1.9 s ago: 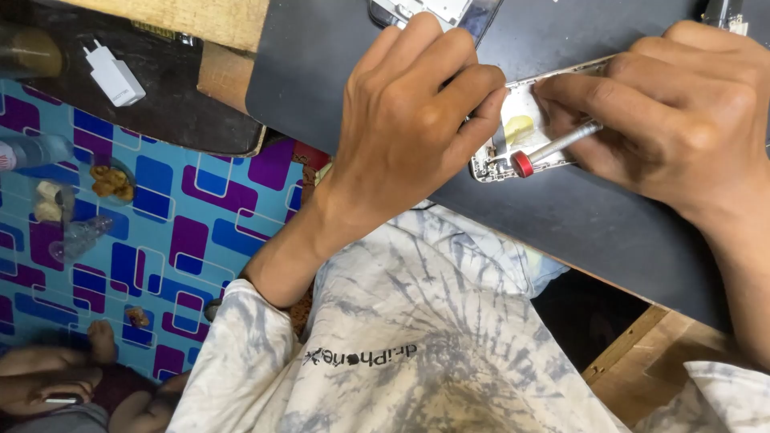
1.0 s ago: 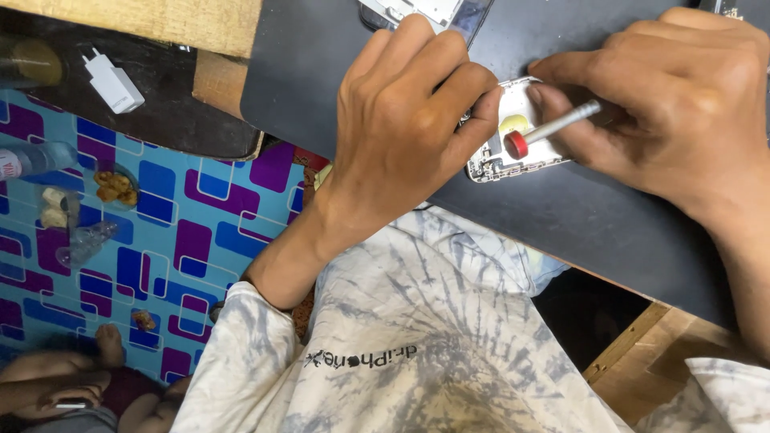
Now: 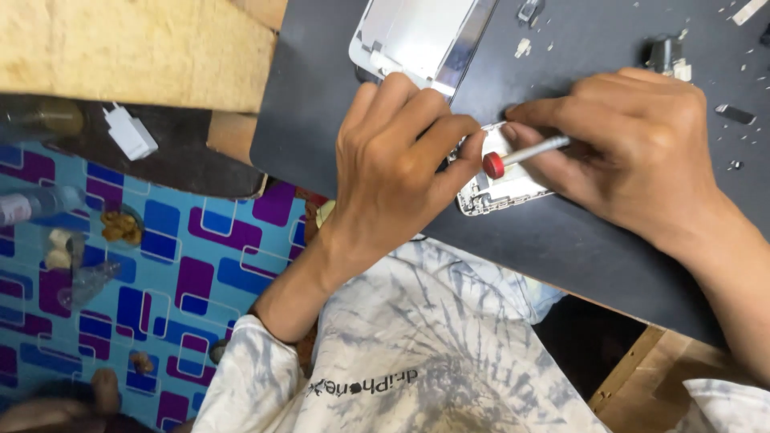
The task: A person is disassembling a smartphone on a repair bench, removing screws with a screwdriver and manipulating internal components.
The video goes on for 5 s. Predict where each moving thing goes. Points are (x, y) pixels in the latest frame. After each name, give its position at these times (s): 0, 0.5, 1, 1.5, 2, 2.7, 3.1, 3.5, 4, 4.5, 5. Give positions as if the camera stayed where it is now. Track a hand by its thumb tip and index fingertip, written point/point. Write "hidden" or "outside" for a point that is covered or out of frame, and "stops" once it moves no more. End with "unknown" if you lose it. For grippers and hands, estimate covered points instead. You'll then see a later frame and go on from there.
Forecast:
silver screwdriver with red cap: (544, 147) (666, 40) (622, 35) (645, 11) outside (693, 21) (672, 66) (657, 94) (733, 17) (718, 8) (718, 8)
silver phone back housing: (517, 178) (551, 144) (545, 143) (550, 140) (554, 133) (553, 141) (551, 143) (552, 145) (557, 146) stops
right hand: (517, 132)/(523, 119) (715, 12)/(647, 12) (656, 1)/(629, 35) outside outside (616, 25)/(626, 14) (578, 72)/(644, 40) (546, 100)/(606, 124) (655, 27)/outside (633, 10)/outside (639, 3)/outside

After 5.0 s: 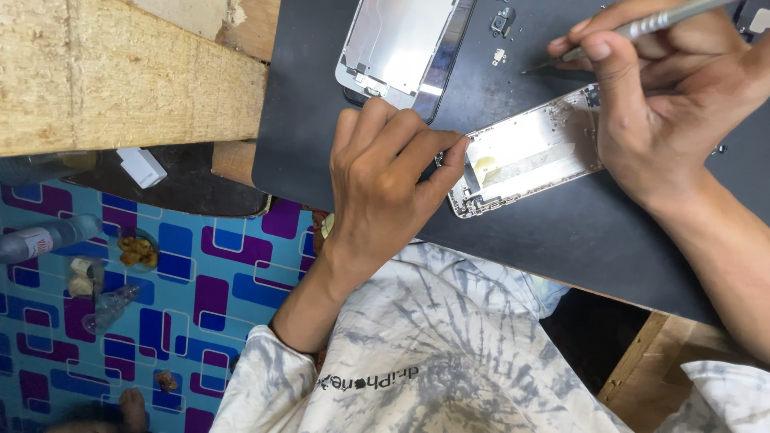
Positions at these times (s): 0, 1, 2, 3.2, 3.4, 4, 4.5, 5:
silver screwdriver with red cap: (662, 20) (697, 27) hidden (575, 184) (560, 192) (535, 175) stops
silver phone back housing: (533, 150) (532, 153) (539, 149) (557, 146) (562, 140) (575, 130) stops
left hand: (461, 136)/(457, 141) (459, 137)/(454, 145) (464, 135)/(459, 142) (473, 137)/(470, 141) (477, 135)/(474, 137) (487, 131)/(484, 131) stops
right hand: (595, 19)/outside (628, 16)/(635, 23) unknown

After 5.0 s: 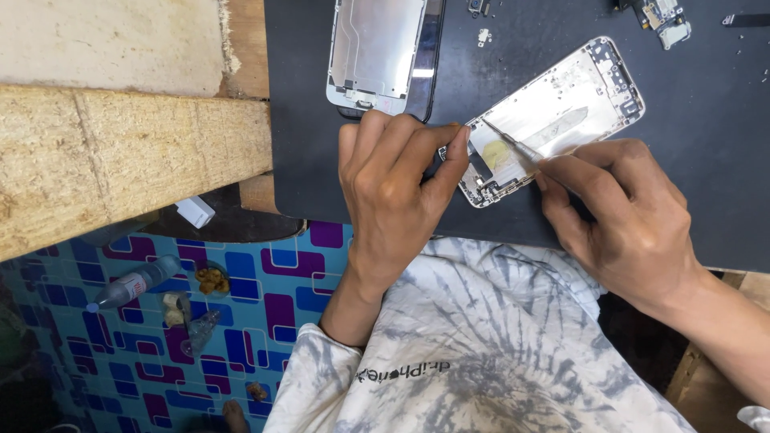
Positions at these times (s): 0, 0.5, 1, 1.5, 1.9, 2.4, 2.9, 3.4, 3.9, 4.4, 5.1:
silver screwdriver with red cap: (531, 155) (545, 178) (529, 159) (542, 171) stops
right hand: (550, 178)/(554, 160) (529, 177)/(543, 160) (534, 166)/(548, 158) (532, 158)/(553, 148) (533, 157)/(546, 156) (529, 160)/(541, 150) (530, 155)/(546, 158) (524, 157)/(545, 156) (526, 155)/(541, 151) (527, 155)/(546, 158) (527, 154)/(546, 154)

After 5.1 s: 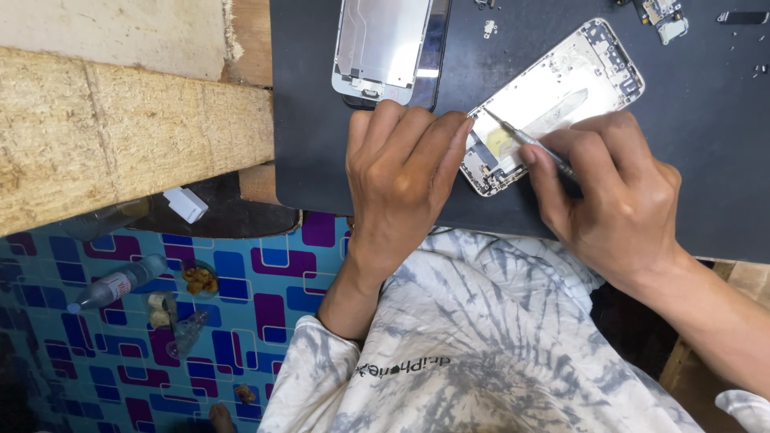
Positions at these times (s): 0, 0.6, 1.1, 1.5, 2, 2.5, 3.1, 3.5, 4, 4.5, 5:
silver screwdriver with red cap: (550, 156) (551, 159) (555, 152) (607, 115) (594, 93) (576, 130) (567, 140) (566, 141) (565, 143) (564, 143) (565, 152)
silver phone back housing: (547, 105) (548, 104) (547, 103) (538, 107) (531, 104) (530, 104) (528, 104) (530, 104) (530, 105) (530, 106) (537, 109)
left hand: (467, 124)/(466, 116) (467, 123)/(466, 117) (463, 119)/(463, 115) (460, 117)/(458, 111) (457, 118)/(456, 111) (462, 119)/(452, 90) (459, 122)/(460, 109) (458, 120)/(459, 110) (459, 121)/(457, 107) (456, 125)/(456, 109) (452, 127)/(453, 114)
right hand: (532, 141)/(553, 141) (532, 143)/(556, 135) (542, 141)/(560, 133) (579, 108)/(591, 93) (571, 87)/(583, 76) (559, 117)/(559, 110) (549, 126)/(552, 121) (548, 132)/(551, 124) (545, 131)/(549, 123) (547, 131)/(550, 123) (558, 149)/(572, 141)

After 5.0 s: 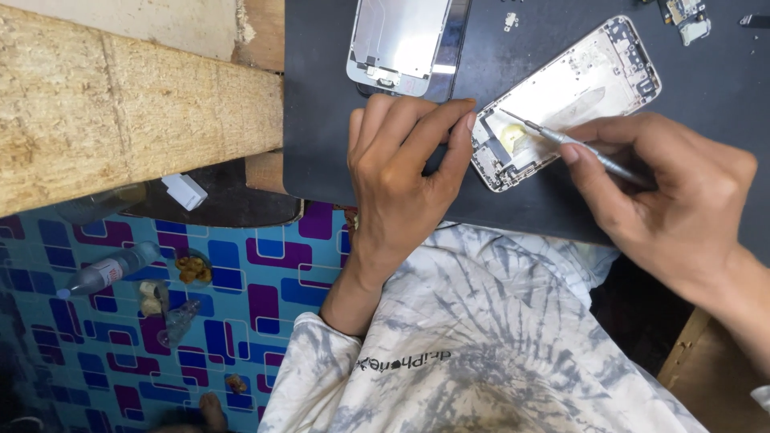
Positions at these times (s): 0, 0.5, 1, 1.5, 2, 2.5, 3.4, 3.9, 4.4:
silver screwdriver with red cap: (580, 148) (559, 168) (557, 166) (557, 166) (555, 166) (553, 167) (554, 166) (554, 166) (542, 152)
silver phone back housing: (561, 102) (576, 100) (580, 99) (579, 98) stops
left hand: (471, 118)/(474, 104) (471, 121)/(481, 100) (476, 123)/(485, 106) stops
right hand: (573, 145)/(588, 137) (543, 163)/(560, 152) (541, 163)/(558, 151) (540, 162)/(558, 151) (539, 164)/(557, 151) (536, 162)/(551, 147) (530, 156)/(552, 147) (531, 157)/(549, 149) (544, 150)/(549, 146)

